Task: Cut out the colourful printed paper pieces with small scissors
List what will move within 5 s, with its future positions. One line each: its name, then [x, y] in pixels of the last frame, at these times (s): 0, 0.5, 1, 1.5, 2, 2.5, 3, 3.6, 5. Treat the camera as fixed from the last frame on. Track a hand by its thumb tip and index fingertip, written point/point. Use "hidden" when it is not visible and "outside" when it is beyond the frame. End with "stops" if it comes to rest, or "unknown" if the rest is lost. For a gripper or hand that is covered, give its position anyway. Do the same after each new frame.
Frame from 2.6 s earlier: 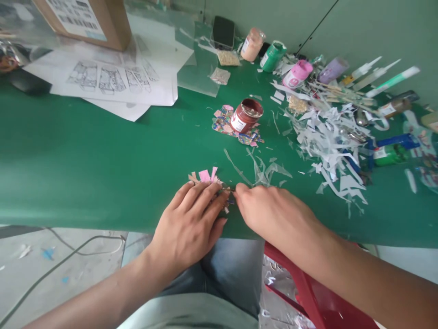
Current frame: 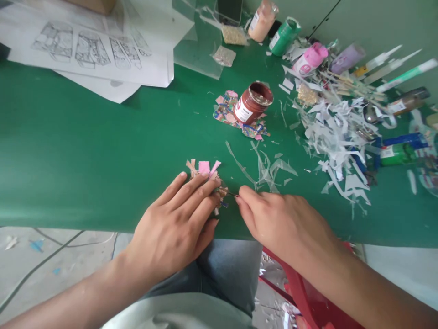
colourful printed paper cutout with pink tabs: [209, 176] [209, 176] [209, 176] [201, 183] [219, 184] [207, 188] [238, 226] [230, 209] [233, 215]
small dark-handled cutting tool: [234, 195] [232, 194] [233, 197] [248, 190] [244, 189] [250, 188] [304, 204] [327, 227] [295, 236]
left hand: [213, 216]/[225, 198] [216, 216]/[226, 194] [213, 216]/[225, 194] [210, 215]/[213, 193] [213, 196]/[224, 194] [209, 190]/[212, 143] [254, 202]/[234, 163] [279, 208]/[257, 235] [279, 222]/[259, 252]
right hand: [244, 198]/[252, 210] [254, 200]/[251, 208] [255, 203]/[252, 210] [250, 195]/[255, 204] [242, 195]/[238, 198] [232, 192]/[237, 201] [283, 208]/[263, 212] [295, 232]/[268, 241] [309, 246]/[288, 281]

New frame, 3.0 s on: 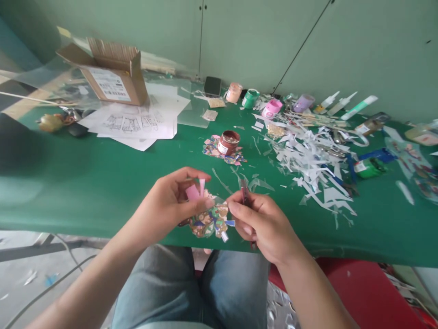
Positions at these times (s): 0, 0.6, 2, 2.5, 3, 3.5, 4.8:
colourful printed paper cutout with pink tabs: [209, 217] [201, 204] [202, 206] [202, 207] [202, 209] [201, 209] [205, 202]
small dark-handled cutting tool: [246, 201] [256, 212] [235, 216] [234, 220] [232, 223] [229, 224] [242, 220]
left hand: [215, 200]/[209, 181] [225, 200]/[219, 221] [226, 209]/[220, 231] [232, 213]/[222, 242] [232, 216]/[217, 242] [233, 216]/[221, 247] [230, 207]/[222, 226]
right hand: [228, 201]/[228, 211] [233, 213]/[229, 227] [235, 217]/[235, 246] [232, 223]/[230, 250] [228, 226]/[222, 250] [227, 228]/[219, 254] [241, 209]/[230, 231]

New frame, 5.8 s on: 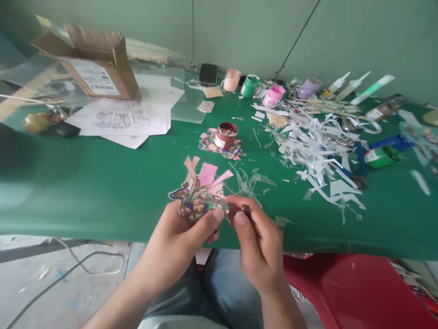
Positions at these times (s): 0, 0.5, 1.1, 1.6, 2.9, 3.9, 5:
colourful printed paper cutout with pink tabs: [200, 199] [204, 199] [205, 200] [208, 200] [218, 247] [220, 268] [219, 302]
small dark-handled cutting tool: [245, 210] [233, 217] [231, 218] [250, 208] [263, 216] [231, 225] [234, 255]
left hand: [224, 206]/[216, 230] [224, 208]/[214, 235] [224, 209]/[213, 243] [229, 211]/[218, 235] [221, 233]/[213, 235] [234, 234]/[212, 247] [229, 272]/[205, 270]
right hand: [235, 216]/[223, 202] [229, 224]/[215, 207] [232, 223]/[216, 208] [236, 205]/[234, 224] [244, 216]/[252, 239] [231, 222]/[242, 251] [233, 253]/[250, 274]

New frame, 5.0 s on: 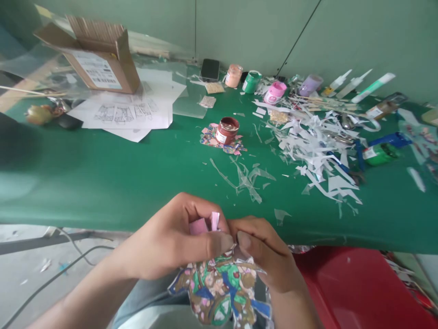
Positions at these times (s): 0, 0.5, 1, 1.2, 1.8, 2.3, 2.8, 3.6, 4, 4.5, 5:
colourful printed paper cutout with pink tabs: [220, 281] [222, 278] [223, 265] [223, 256] [221, 256] [217, 260] [217, 262] [217, 263] [217, 261] [217, 243] [208, 226]
small dark-handled cutting tool: [235, 239] [236, 237] hidden hidden hidden hidden hidden hidden hidden [244, 220] [249, 216]
left hand: [230, 255]/[207, 253] [235, 252]/[212, 251] [235, 237]/[215, 243] [236, 229]/[217, 237] [234, 228]/[218, 235] [233, 235]/[212, 244] [236, 237]/[211, 242] [237, 237]/[216, 239] [237, 234]/[213, 237] [227, 222]/[210, 226] [228, 200]/[227, 175]
right hand: [234, 236]/[249, 258] [236, 235]/[247, 256] [236, 227]/[245, 254] [236, 220]/[245, 247] [235, 225]/[241, 250] [232, 228]/[236, 255] [233, 232]/[237, 260] [233, 234]/[240, 257] [232, 236]/[246, 257] [243, 208]/[241, 235] [227, 214]/[238, 230]

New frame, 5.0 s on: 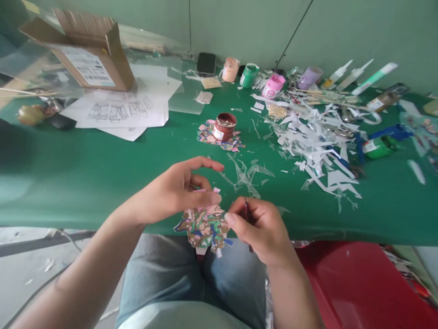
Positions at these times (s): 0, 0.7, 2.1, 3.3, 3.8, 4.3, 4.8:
small dark-handled cutting tool: [246, 214] [260, 246] hidden hidden hidden hidden hidden
left hand: [224, 198]/[223, 172] [236, 251]/[225, 269] unknown
right hand: [224, 212]/[236, 228] [235, 239]/[242, 260] unknown

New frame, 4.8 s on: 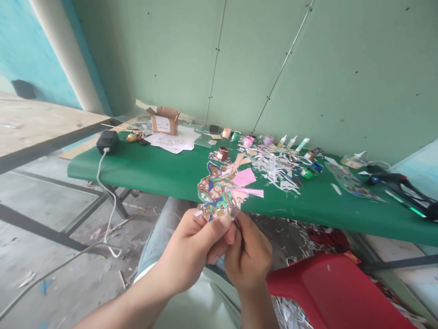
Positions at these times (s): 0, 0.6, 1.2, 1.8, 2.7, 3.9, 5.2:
colourful printed paper cutout with pink tabs: [222, 191] [225, 195] [228, 194] [233, 200] [218, 190] [212, 195] [217, 199]
small dark-handled cutting tool: [235, 220] [238, 224] [240, 221] [263, 206] [233, 219] [234, 222] [234, 225]
left hand: [237, 212]/[226, 244] [233, 217]/[228, 253] [236, 213]/[234, 246] [239, 221]/[228, 230] [223, 202]/[214, 226] [229, 210]/[221, 240] [230, 217]/[215, 240]
right hand: [231, 226]/[224, 205] [234, 231]/[221, 229] [235, 228]/[224, 224] [242, 208]/[242, 226] [234, 221]/[226, 234] [228, 224]/[220, 210] [229, 225]/[222, 211]

